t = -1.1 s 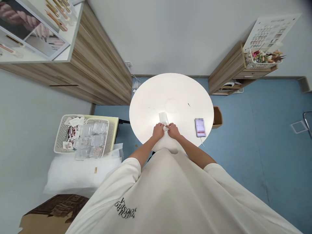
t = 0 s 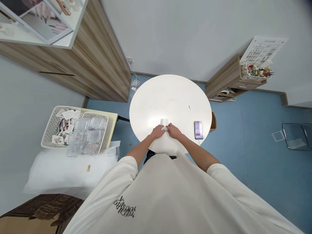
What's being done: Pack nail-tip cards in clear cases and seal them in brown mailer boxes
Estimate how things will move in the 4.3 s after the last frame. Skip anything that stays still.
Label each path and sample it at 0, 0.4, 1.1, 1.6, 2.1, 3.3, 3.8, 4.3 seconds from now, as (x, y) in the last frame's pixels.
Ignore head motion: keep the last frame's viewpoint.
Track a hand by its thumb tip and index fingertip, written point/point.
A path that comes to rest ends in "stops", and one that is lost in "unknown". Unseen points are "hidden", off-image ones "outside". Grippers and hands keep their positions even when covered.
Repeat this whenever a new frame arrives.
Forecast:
clear case wrapped in white padding: (164, 125) (163, 123) (159, 123) (143, 119) (140, 119) stops
brown cardboard mailer box: (29, 227) (29, 227) (29, 227) (29, 227) (29, 227) (29, 227) (29, 227) (33, 221)
left hand: (164, 130)/(164, 127) (161, 133)/(163, 126) (156, 135)/(160, 125) (139, 130)/(143, 121) (134, 130)/(139, 120) (148, 176)/(148, 166) (109, 210)/(106, 199) outside
right hand: (168, 130)/(166, 128) (167, 122)/(166, 118) (163, 130)/(161, 123) (144, 125)/(144, 118) (143, 127)/(143, 120) (160, 168)/(157, 163) (122, 191)/(118, 186) outside

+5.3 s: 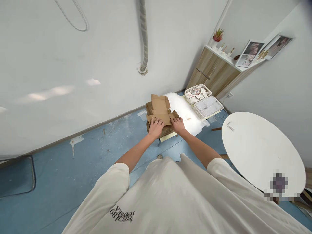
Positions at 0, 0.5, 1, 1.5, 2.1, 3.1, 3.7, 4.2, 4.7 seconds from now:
brown cardboard mailer box: (161, 111) (161, 109) (196, 106) (242, 129) (258, 152) (247, 144) stops
left hand: (161, 128)/(166, 124) (163, 123)/(169, 115) (196, 122)/(199, 113) (242, 143)/(244, 135) (258, 160)/(255, 153) (242, 146)/(242, 143) (244, 146)/(244, 143) (247, 148)/(249, 147) (249, 148)/(252, 146)
right hand: (172, 124)/(170, 121) (174, 117)/(173, 110) (208, 120)/(211, 111) (255, 148)/(260, 138) (270, 170)/(273, 162) (251, 156)/(250, 152) (254, 154)/(252, 154) (263, 152)/(259, 151) unknown

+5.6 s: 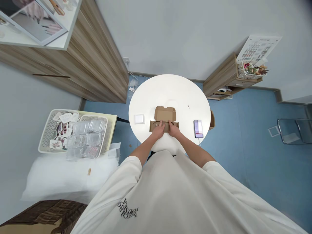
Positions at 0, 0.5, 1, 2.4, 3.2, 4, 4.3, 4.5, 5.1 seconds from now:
left hand: (163, 131)/(165, 126) (155, 131)/(154, 124) (159, 132)/(160, 125) (158, 133)/(160, 127) (159, 133)/(161, 122) (159, 133)/(162, 122) (157, 133)/(161, 122) stops
right hand: (169, 131)/(169, 120) (169, 132)/(170, 120) (169, 132)/(169, 120) (169, 133)/(170, 120) (178, 133)/(180, 124) (174, 128)/(175, 125) (173, 128)/(173, 126) stops

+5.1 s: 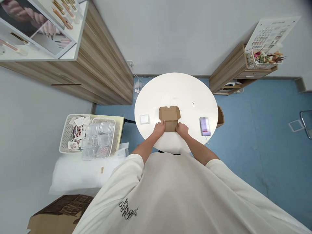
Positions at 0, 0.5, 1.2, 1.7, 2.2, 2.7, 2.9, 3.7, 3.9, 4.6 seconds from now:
clear case wrapped in white padding: (145, 119) (145, 119) (144, 119) (144, 119) (162, 123) (171, 127) stops
left hand: (161, 131)/(165, 121) (162, 131)/(166, 122) (145, 120)/(142, 118) (146, 121)/(141, 120) (160, 125)/(158, 123) (168, 128)/(167, 125) (166, 128)/(166, 124) (160, 116)/(159, 115) (160, 114)/(161, 115) (157, 110)/(162, 114)
right hand: (178, 127)/(179, 127) (175, 131)/(176, 120) (175, 131)/(175, 120) (175, 131)/(175, 121) (175, 131)/(175, 121) (175, 132)/(176, 121) (175, 132)/(176, 121) (180, 118)/(182, 113) (180, 115)/(180, 113) (187, 112)/(180, 112)

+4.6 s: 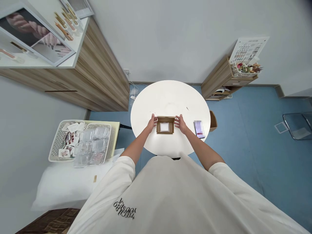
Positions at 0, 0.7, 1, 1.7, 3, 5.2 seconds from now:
brown cardboard mailer box: (165, 125) (165, 128) (165, 127) (166, 124) (165, 124) (186, 127)
left hand: (153, 114)/(158, 118) (160, 135)/(159, 131) (160, 135)/(158, 127) (158, 124)/(159, 121) (158, 132)/(158, 120) (182, 134)/(182, 129)
right hand: (181, 115)/(175, 116) (172, 133)/(171, 131) (173, 133)/(173, 126) (174, 125)/(173, 120) (170, 132)/(174, 120) unknown

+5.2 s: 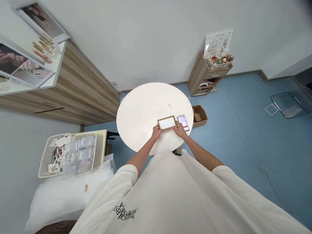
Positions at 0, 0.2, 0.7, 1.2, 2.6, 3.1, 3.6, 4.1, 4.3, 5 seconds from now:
brown cardboard mailer box: (167, 123) (180, 120) (209, 117) (206, 114) hidden hidden hidden hidden hidden hidden
left hand: (163, 130)/(163, 126) (176, 127)/(174, 122) (204, 121)/(202, 114) (199, 120)/(196, 112) (143, 139)/(141, 132) (128, 147)/(127, 142) (101, 158)/(100, 153) (68, 166)/(59, 164) (68, 164)/(59, 164) (79, 158)/(68, 154)

